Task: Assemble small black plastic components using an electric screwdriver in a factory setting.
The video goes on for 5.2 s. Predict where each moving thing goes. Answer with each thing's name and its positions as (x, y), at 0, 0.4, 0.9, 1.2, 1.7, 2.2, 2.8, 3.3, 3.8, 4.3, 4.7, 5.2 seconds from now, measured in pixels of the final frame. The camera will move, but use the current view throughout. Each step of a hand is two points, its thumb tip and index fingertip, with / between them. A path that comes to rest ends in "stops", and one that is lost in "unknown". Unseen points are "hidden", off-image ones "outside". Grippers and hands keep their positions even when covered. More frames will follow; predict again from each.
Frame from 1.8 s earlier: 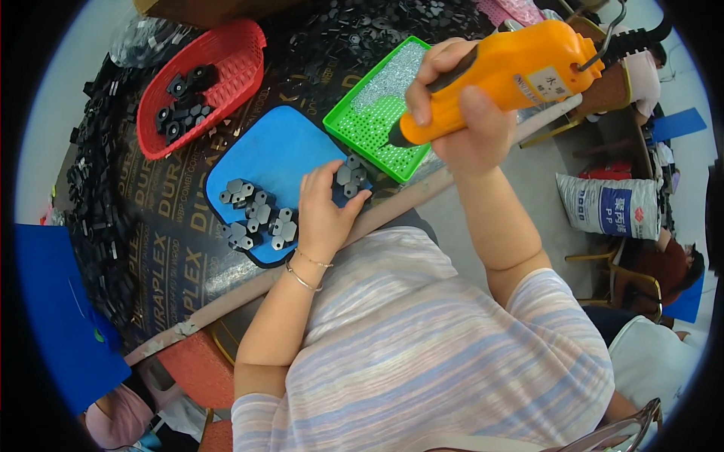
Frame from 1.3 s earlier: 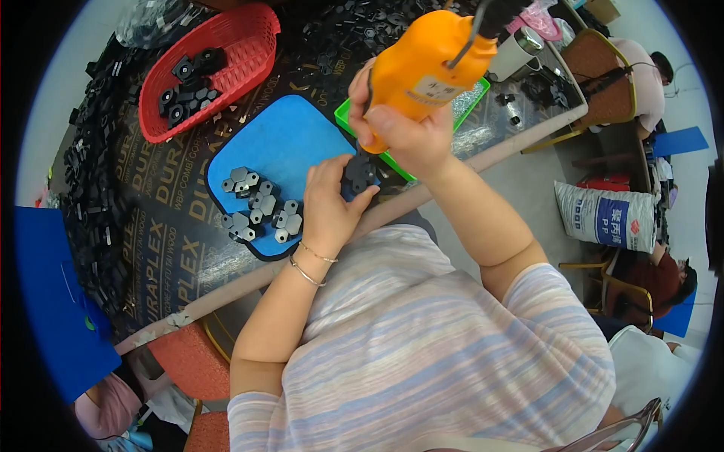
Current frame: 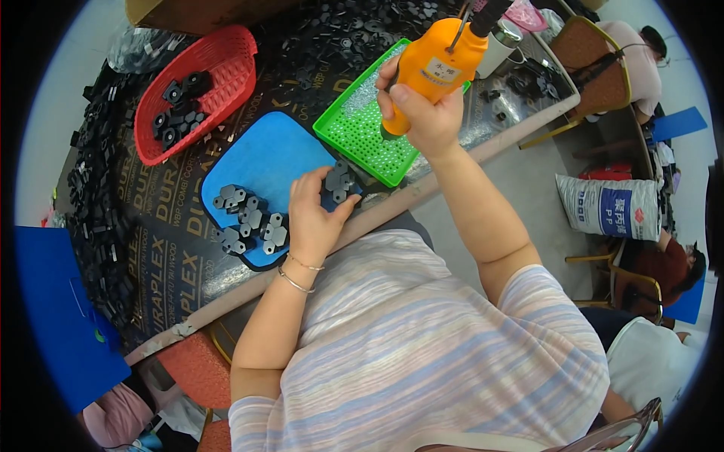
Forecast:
orange electric screwdriver: (434, 70) (431, 70) (400, 118) (353, 148) (343, 130) (484, 91) (470, 81) (463, 80) (452, 82) (449, 84) (475, 80) (396, 99)
black plastic component: (342, 182) (343, 182) (340, 186) (337, 198) (341, 190) (231, 97) (218, 96) stops
black plastic component: (230, 199) (230, 199) (230, 199) (230, 199) (230, 199) (230, 199) (217, 174) (342, 188) (337, 184) stops
left hand: (353, 199)/(330, 171) (353, 199)/(332, 171) (355, 196)/(335, 169) (357, 192)/(340, 174) (359, 194)/(341, 173) (245, 122)/(195, 92) (230, 192)/(218, 164) (346, 207)/(334, 175) (348, 199)/(324, 164) (350, 197)/(331, 169) (354, 194)/(333, 166) (358, 197)/(337, 168)
right hand: (389, 92)/(387, 70) (392, 92)/(389, 70) (352, 172)/(334, 134) (308, 213)/(302, 177) (308, 196)/(294, 157) (490, 105)/(446, 65) (431, 88)/(434, 59) (417, 89)/(423, 63) (408, 95)/(412, 74) (403, 98)/(409, 75) (422, 90)/(417, 63) (347, 136)/(343, 108)

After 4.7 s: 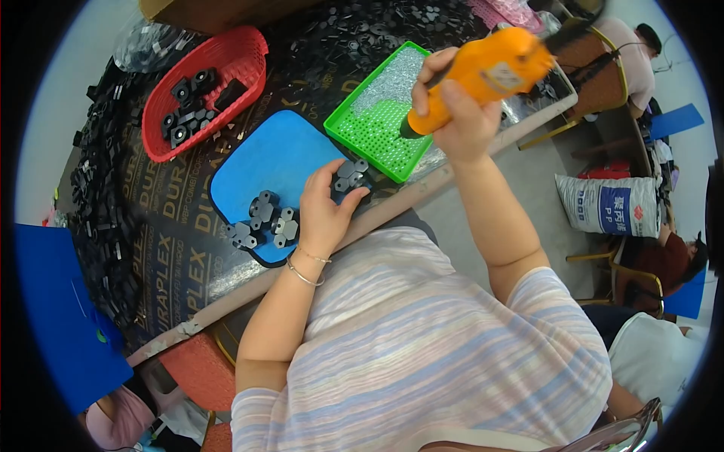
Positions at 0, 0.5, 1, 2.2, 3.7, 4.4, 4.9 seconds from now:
orange electric screwdriver: (480, 79) (409, 95) (397, 97) (444, 77) (357, 125) (466, 86) (462, 91)
black plastic component: (352, 176) (351, 179) (351, 180) (350, 179) (349, 188) (213, 86) (205, 94)
left hand: (362, 191)/(342, 164) (367, 194)/(345, 165) (366, 194)/(346, 167) (364, 192)/(342, 165) (368, 189)/(351, 167) (236, 112)/(183, 75) (305, 239)/(264, 188)
right hand: (431, 88)/(426, 64) (364, 129)/(359, 104) (357, 137)/(350, 110) (403, 93)/(408, 69) (316, 182)/(307, 152) (472, 114)/(431, 64) (458, 125)/(423, 68)

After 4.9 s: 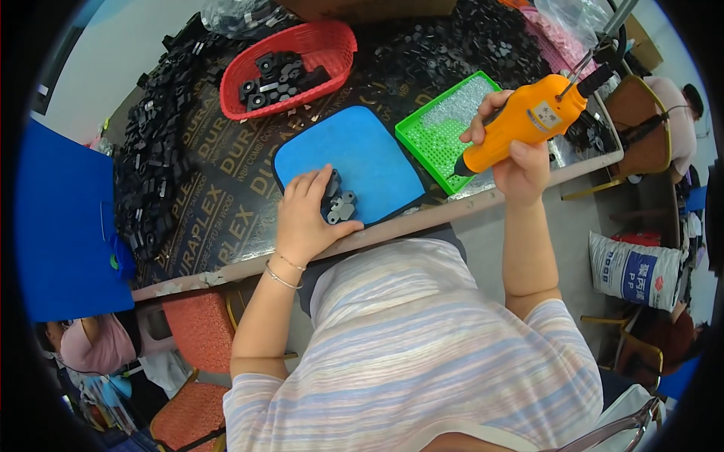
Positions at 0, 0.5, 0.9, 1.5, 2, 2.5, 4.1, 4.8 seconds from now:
orange electric screwdriver: (523, 122) (527, 116) (515, 114) (525, 107) (458, 78) (427, 80) (488, 89) (487, 90)
black plastic component: (331, 184) (384, 163) (386, 160) (389, 161) (390, 163) (389, 169) hidden (390, 162)
black plastic component: (342, 207) (388, 186) (391, 186) (392, 185) (392, 185) (393, 187) hidden (394, 184)
left hand: (352, 225)/(328, 168) (387, 200)/(384, 145) (393, 209)/(380, 141) (395, 201)/(388, 149) (396, 200)/(391, 151) (397, 203)/(392, 155) unknown
right hand: (515, 148)/(494, 96) (493, 120)/(499, 96) (481, 117)/(488, 97) (487, 110)/(487, 92) (410, 101)/(410, 75) (390, 107)/(390, 82) (458, 98)/(454, 84) (457, 99)/(456, 83)

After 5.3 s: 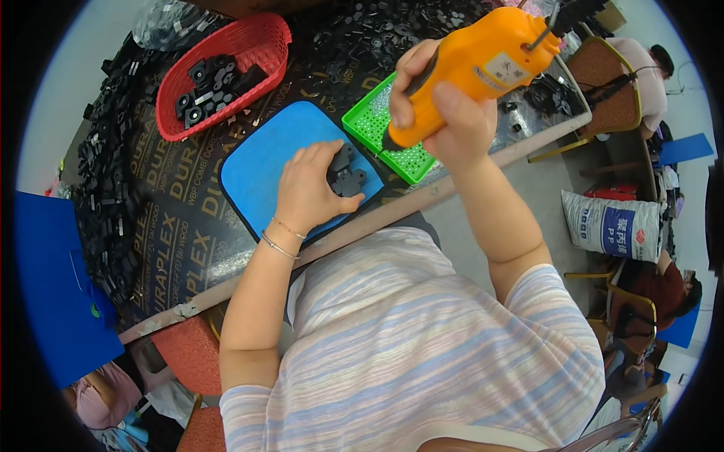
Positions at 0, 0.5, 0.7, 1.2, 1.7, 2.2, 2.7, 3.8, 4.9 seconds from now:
orange electric screwdriver: (473, 72) (399, 98) (404, 101) (391, 108) (467, 83) (468, 90) (480, 84) (396, 82) (475, 81)
black plastic component: (342, 157) (341, 159) (342, 159) (339, 164) (344, 159) (353, 171) hidden (330, 153) (330, 153)
black plastic component: (348, 182) (350, 180) (351, 180) (349, 182) (350, 181) (373, 178) (365, 175) (366, 181) (367, 175)
left hand: (354, 195)/(342, 147) (357, 194)/(346, 145) (355, 196)/(347, 150) (355, 194)/(348, 149) (360, 196)/(341, 153) (369, 200)/(333, 161) (348, 189)/(373, 168) (372, 196)/(357, 169) (374, 191)/(357, 171)
right hand: (432, 91)/(408, 65) (352, 144)/(348, 115) (357, 142)/(353, 120) (351, 154)/(340, 121) (430, 103)/(422, 79) (432, 105)/(428, 84) (444, 98)/(433, 78) (354, 126)/(350, 88) (455, 129)/(412, 85)

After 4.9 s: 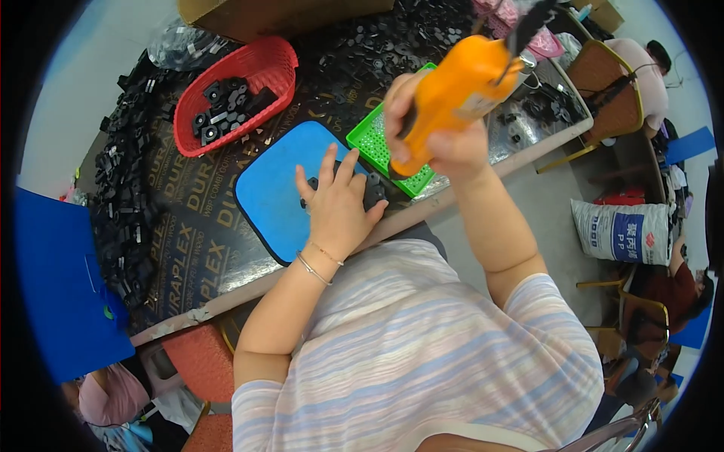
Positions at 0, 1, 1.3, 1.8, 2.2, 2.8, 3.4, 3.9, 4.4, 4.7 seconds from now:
orange electric screwdriver: (454, 98) (441, 89) (439, 90) (457, 109) (411, 124) (406, 130) (494, 102) (463, 95) (444, 92) (440, 89)
black plastic component: (336, 171) (367, 188) (368, 189) (368, 189) (369, 190) (367, 191) (344, 172) (240, 94) stops
black plastic component: (371, 190) (263, 75) stops
black plastic component: hidden hidden hidden hidden hidden hidden hidden (315, 195) (348, 198) (349, 199)
left hand: (378, 205)/(362, 186) (372, 204)/(358, 181) (372, 207)/(359, 176) (370, 206)/(363, 177) (370, 207)/(367, 179) (369, 206)/(367, 179) (343, 185)/(335, 154) (326, 212)/(304, 183) (353, 215)/(347, 181) (357, 217)/(347, 186)
right hand: (435, 143)/(400, 106) (406, 101)/(409, 76) (404, 101)/(404, 81) (416, 144)/(397, 110) (371, 160)/(366, 133) (370, 173)/(363, 144) (488, 117)/(457, 83) (426, 108)/(428, 81) (406, 105)/(412, 78) (403, 100)/(410, 76)

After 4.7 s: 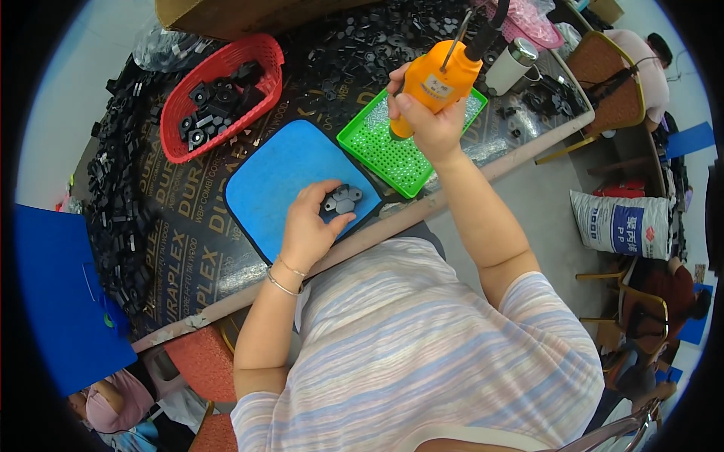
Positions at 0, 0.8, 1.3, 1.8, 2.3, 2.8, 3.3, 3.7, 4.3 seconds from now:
orange electric screwdriver: (436, 84) (459, 117) (384, 127) (375, 131) (436, 97) (434, 104) (437, 105) (378, 131) (310, 161)
left hand: (351, 218)/(339, 186) (354, 215)/(341, 187) (357, 213)/(344, 185) (359, 214)/(344, 185) (356, 212)/(341, 184) (354, 213)/(341, 185) (355, 213)/(342, 185) (357, 211)/(343, 184) (356, 204)/(346, 177)
right hand: (394, 97)/(402, 70) (411, 154)/(390, 111) (338, 174)/(333, 142) (336, 182)/(329, 149) (400, 122)/(393, 95) (396, 126)/(394, 100) (399, 127)/(397, 102) (325, 189)/(311, 148) (286, 221)/(269, 172)

